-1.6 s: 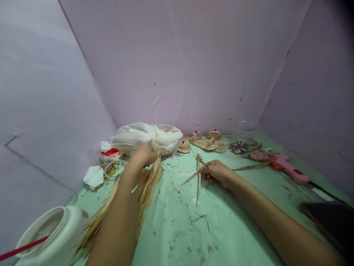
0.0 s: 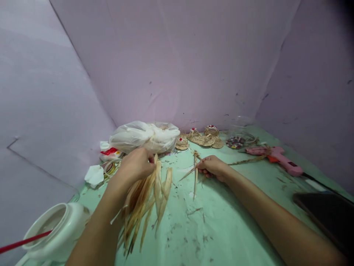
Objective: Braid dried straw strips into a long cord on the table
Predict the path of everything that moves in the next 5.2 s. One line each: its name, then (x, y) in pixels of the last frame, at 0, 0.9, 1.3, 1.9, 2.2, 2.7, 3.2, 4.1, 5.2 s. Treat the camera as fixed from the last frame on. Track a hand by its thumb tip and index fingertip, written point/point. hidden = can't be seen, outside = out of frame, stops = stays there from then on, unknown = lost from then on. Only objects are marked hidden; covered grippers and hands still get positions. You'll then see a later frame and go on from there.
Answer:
dried straw strip: (150, 185) (147, 161) (176, 189) (182, 185) (185, 183) (187, 191) (193, 196) (219, 195) (224, 198)
left hand: (151, 165)/(152, 168) (152, 154)/(151, 153) (194, 168)/(190, 172) (195, 166)/(195, 169) (194, 169)/(194, 169) (193, 168)/(193, 170) (195, 169)/(197, 171) (197, 167)/(201, 167) (199, 169)/(195, 168)
right hand: (197, 168)/(201, 170) (197, 168)/(200, 169) (199, 168)/(201, 169) (198, 166)/(200, 168) (198, 167)/(199, 168) (199, 168)/(198, 169) (200, 168)/(198, 167) (198, 165)/(198, 166) (205, 173)/(202, 170)

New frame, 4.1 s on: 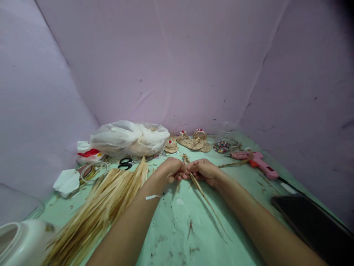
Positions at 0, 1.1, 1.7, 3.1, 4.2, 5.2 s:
braided straw cord: (186, 159) (187, 159) (187, 160) (189, 161) (192, 164) (194, 164)
dried straw strip: (206, 201) (211, 204) (208, 193) (209, 187) (202, 186) (201, 189)
right hand: (187, 169)/(186, 171) (193, 178)/(190, 175) (193, 174)/(190, 174) (198, 162)/(195, 162) (209, 194)/(213, 197) (210, 201)/(214, 203)

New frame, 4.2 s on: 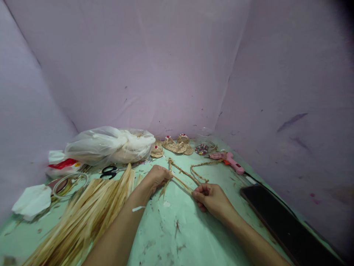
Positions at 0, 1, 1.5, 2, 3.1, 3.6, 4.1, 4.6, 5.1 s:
dried straw strip: (186, 187) (186, 189) (186, 191) (193, 198) (186, 189) (188, 193) (202, 199) (163, 205) (167, 209)
right hand: (193, 193)/(196, 196) (194, 200)/(197, 201) (193, 201)/(196, 202) (182, 171)/(181, 170) (174, 177)/(173, 177) (175, 180)/(173, 179) (179, 180)/(178, 181) (176, 174)/(175, 174) (172, 178)/(174, 179)

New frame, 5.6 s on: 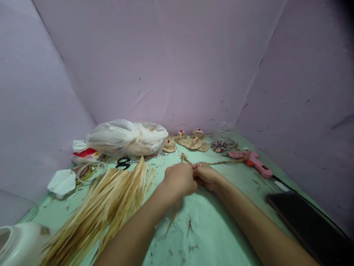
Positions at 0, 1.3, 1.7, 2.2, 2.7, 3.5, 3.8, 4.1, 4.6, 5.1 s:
braided straw cord: (186, 160) (186, 159) (186, 161) (191, 166) (195, 171) (185, 160) stops
dried straw strip: (174, 216) (174, 208) (181, 209) (181, 209) (181, 208) (177, 205) stops
dried straw strip: (149, 182) (149, 182) (149, 182) (132, 193) (134, 169) (197, 183) (198, 188) (219, 207) (220, 207) (213, 203)
left hand: (191, 184)/(191, 180) (183, 176)/(183, 177) (189, 180)/(188, 182) unknown
right hand: (189, 177)/(188, 175) (190, 182)/(188, 185) (194, 161)/(192, 160) (152, 173)/(157, 177) (165, 143)/(171, 144) (190, 175)/(189, 175) (188, 177)/(187, 178) (189, 177)/(186, 176) (188, 172)/(189, 179) (189, 175)/(189, 179)

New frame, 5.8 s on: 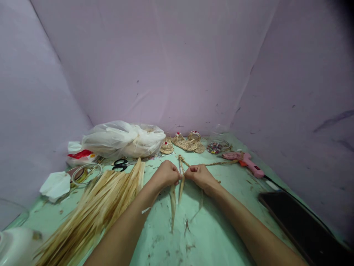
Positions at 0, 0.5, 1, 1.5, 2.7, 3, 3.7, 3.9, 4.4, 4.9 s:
dried straw strip: (201, 198) (204, 207) (203, 206) (211, 210) (170, 209) (172, 213) (169, 210) (168, 213) (166, 205) (167, 205)

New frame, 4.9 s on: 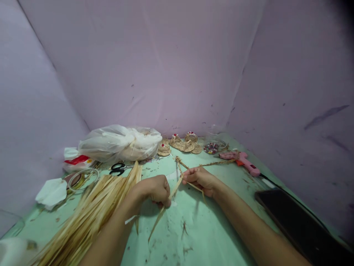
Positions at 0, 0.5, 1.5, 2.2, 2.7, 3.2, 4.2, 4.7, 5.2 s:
braided straw cord: (181, 163) (181, 162) (181, 163) (180, 163) (181, 164) (180, 163) hidden hidden (183, 174)
dried straw strip: (164, 208) (165, 210) (163, 212) (162, 213) (163, 215) (164, 214) hidden hidden (168, 223)
dried straw strip: hidden hidden hidden (137, 187) (137, 187) (137, 187) (137, 187) (142, 182) (216, 199)
left hand: (167, 206)/(165, 206) (167, 209)/(166, 210) (165, 210)/(165, 212) (178, 184)/(178, 186) (175, 182)/(176, 184) (177, 182)/(177, 182) unknown
right hand: (184, 179)/(182, 178) (183, 181)/(182, 179) (183, 181)/(182, 178) (183, 185)/(182, 184) (178, 192)/(177, 191) (181, 176)/(181, 178) (151, 168)/(152, 170) (144, 158)/(142, 160) (201, 168)/(204, 172)

